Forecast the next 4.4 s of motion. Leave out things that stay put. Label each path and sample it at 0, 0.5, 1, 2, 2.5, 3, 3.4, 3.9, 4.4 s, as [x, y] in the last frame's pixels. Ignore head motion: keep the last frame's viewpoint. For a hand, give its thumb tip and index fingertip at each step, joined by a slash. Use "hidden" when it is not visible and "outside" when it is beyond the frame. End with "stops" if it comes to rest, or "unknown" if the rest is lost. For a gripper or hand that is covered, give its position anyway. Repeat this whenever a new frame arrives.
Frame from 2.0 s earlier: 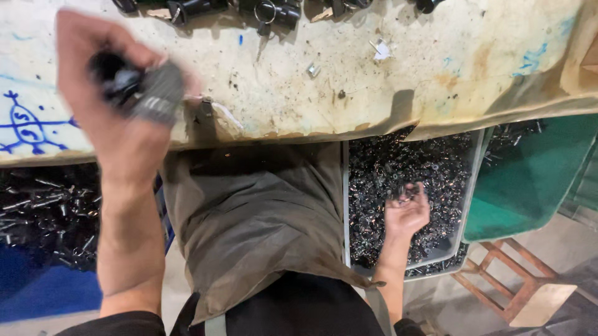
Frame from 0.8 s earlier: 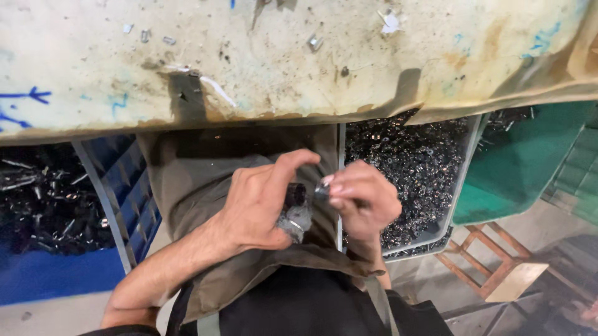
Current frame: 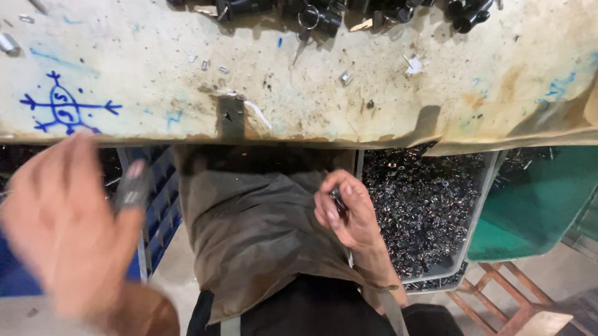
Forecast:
black lock housing with keys: [238, 7] [213, 54] [303, 209] hidden hidden hidden hidden hidden hidden
black lock housing with keys: hidden hidden hidden hidden [215, 11] [306, 215] [310, 223] hidden hidden
handful of small black switch inserts: [336, 194] [347, 196] [341, 209] [341, 192] [338, 207] [314, 214] [316, 222] [337, 202] [357, 183]
left hand: [142, 170]/[99, 137] [248, 59]/[235, 50] [317, 231]/[312, 200] [135, 190]/[91, 145] [215, 50]/[208, 13] [314, 227]/[325, 165] [310, 238]/[334, 161] [244, 235]/[250, 151] [241, 45]/outside
right hand: [355, 181]/[331, 181] [364, 196]/[357, 191] [353, 218]/[365, 202] [360, 175]/[332, 167] [359, 204]/[344, 200] [317, 223]/[328, 209] [308, 222]/[321, 215] [313, 206]/[318, 196] [377, 185]/[355, 170]

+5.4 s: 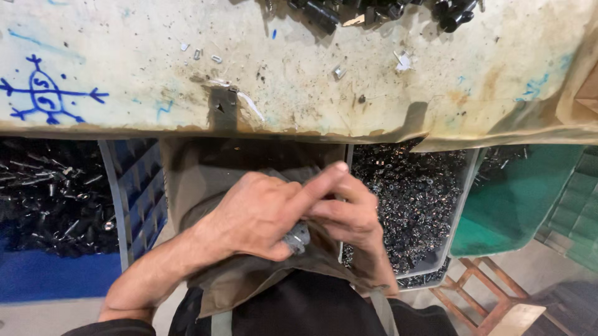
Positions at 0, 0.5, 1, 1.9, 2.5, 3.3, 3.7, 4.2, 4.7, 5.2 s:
black lock housing with keys: hidden hidden hidden hidden [296, 167] [298, 204] hidden hidden hidden hidden
black lock housing with keys: hidden hidden hidden [185, 50] [185, 50] [185, 50] [185, 50] [185, 50] [138, 75] hidden
handful of small black switch inserts: hidden hidden hidden [421, 212] [355, 189] [323, 214] [322, 199] [322, 183] [327, 177] [324, 185]
left hand: [299, 251]/[329, 163] [155, 172]/[61, 90] [420, 8]/outside [334, 69]/[341, 57] [333, 184]/[320, 160] [298, 222]/[318, 160] [279, 239]/[322, 162] [122, 177]/[41, 142] [193, 118]/[173, 87] [295, 251]/[318, 161]
right hand: [302, 214]/[307, 204] [402, 156]/[425, 155] [363, 165]/[388, 158] [449, 201]/[446, 189] [368, 186]/[363, 172] [301, 216]/[317, 204] [296, 216]/[297, 210] [335, 165]/[311, 161] [348, 170]/[335, 169] [302, 218]/[302, 206]

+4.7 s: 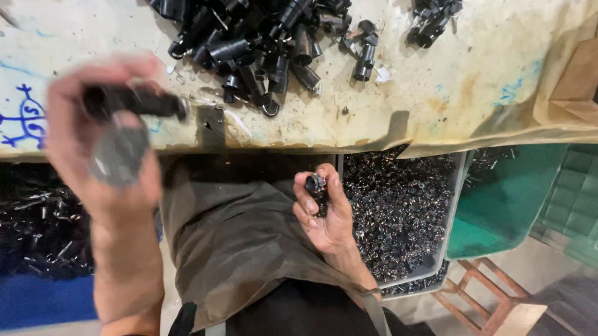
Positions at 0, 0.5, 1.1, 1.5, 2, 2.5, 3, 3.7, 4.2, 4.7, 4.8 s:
black lock housing with keys: [230, 50] [230, 50] [230, 50] [220, 45] [286, 222] outside [288, 192] [292, 208] hidden hidden hidden
handful of small black switch inserts: [317, 187] [314, 195] [310, 205] [334, 198] [329, 210] [315, 196] [345, 174] [314, 209] hidden hidden hidden
left hand: [181, 138]/[161, 110] [288, 262]/[305, 173] [152, 140]/[138, 97] [233, 64]/[222, 19] [305, 218]/[294, 187] outside [296, 209]/[306, 166] [292, 227]/[308, 154] [297, 247]/[321, 178] [288, 253]/[318, 178] [277, 251]/[310, 178]
right hand: [338, 179]/[324, 179] [293, 229]/[293, 217] [317, 191]/[299, 170] [347, 190]/[334, 165] [321, 211]/[326, 202] [328, 175]/[305, 159] [369, 169]/[347, 152] [312, 215]/[319, 206] [299, 234]/[308, 224] [294, 231]/[295, 225] [288, 231]/[285, 225]

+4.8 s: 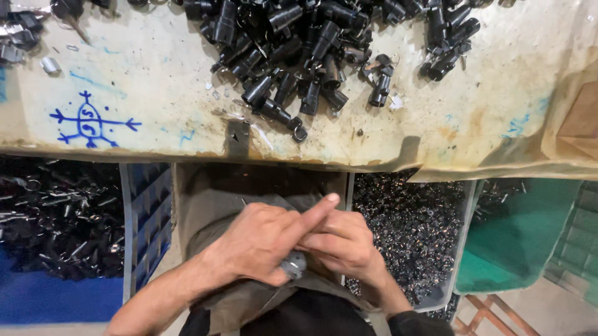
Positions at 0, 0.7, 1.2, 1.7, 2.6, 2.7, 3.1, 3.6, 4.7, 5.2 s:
black lock housing with keys: [257, 90] [244, 73] [258, 185] [295, 220] hidden hidden hidden hidden hidden hidden
black lock housing with keys: hidden hidden [256, 94] [256, 94] [256, 94] [256, 94] [256, 94] [222, 52] hidden hidden
handful of small black switch inserts: hidden [333, 219] [335, 206] [334, 223] [329, 208] [329, 207] [327, 201] [346, 207] [322, 217] [319, 206]
left hand: [288, 264]/[326, 194] [271, 103]/[293, 86] [284, 206]/[273, 168] [301, 235]/[307, 192] [286, 258]/[325, 193] [281, 262]/[325, 196] [144, 214]/[97, 176] [239, 76]/[216, 51] [289, 231]/[290, 203] [99, 120]/[68, 91]
right hand: [300, 244]/[299, 237] [341, 203]/[327, 195] [347, 191]/[321, 183] [326, 230]/[343, 214] [304, 244]/[305, 234] [304, 239]/[304, 234] [337, 201]/[326, 180] [355, 201]/[351, 185] [315, 212]/[307, 201] [332, 201]/[311, 187]

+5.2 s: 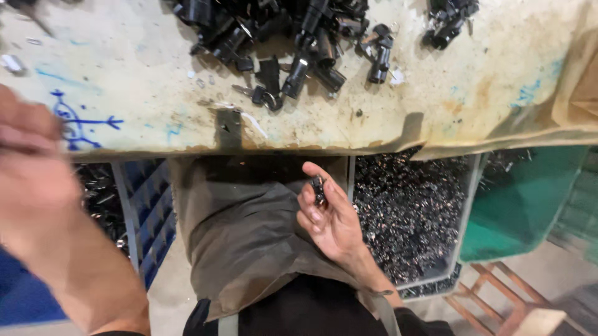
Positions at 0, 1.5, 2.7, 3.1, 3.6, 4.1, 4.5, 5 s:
black lock housing with keys: [295, 77] [295, 77] [309, 218] [305, 219] hidden hidden hidden hidden
handful of small black switch inserts: [319, 191] [320, 194] [318, 213] [313, 214] hidden hidden hidden hidden
handful of small black switch inserts: hidden hidden hidden hidden hidden hidden [373, 189] [422, 207]
left hand: [73, 120]/[33, 90] [212, 137]/[197, 110] [310, 239]/[333, 172] [302, 235]/[329, 167] [268, 253]/[298, 180] [332, 263]/[333, 235] [347, 274]/[383, 269] [316, 82]/[331, 63]
right hand: [332, 185]/[309, 172] [335, 180]/[310, 188] [308, 228]/[321, 215] [307, 221]/[316, 213] [285, 230]/[285, 217] [363, 144]/[381, 126] [363, 168]/[387, 158] [453, 189]/[446, 179]

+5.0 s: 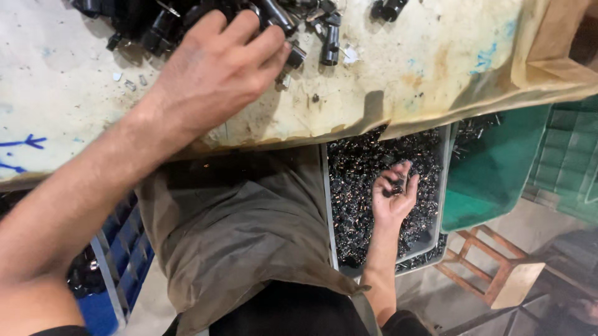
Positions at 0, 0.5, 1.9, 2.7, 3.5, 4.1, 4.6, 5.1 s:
black lock housing with keys: hidden [146, 96] [276, 212] hidden hidden hidden hidden hidden
black lock housing with keys: hidden hidden hidden hidden outside [262, 186] hidden hidden
handful of small black switch inserts: [395, 185] [345, 183] [286, 203] [320, 174] [310, 157] [274, 176] [275, 190] [276, 204]
left hand: [261, 68]/[274, 46] [196, 93]/[195, 75] [281, 228]/[294, 162] [86, 256]/outside outside [276, 203]/[269, 152] [263, 202]/[282, 149] [43, 183]/outside
right hand: [423, 163]/[416, 154] [361, 178]/[343, 157] [282, 213]/[288, 207] [336, 164]/[315, 151] [325, 135]/[311, 129] [275, 189]/[285, 179] [266, 207]/[260, 204] [270, 167]/[251, 179]

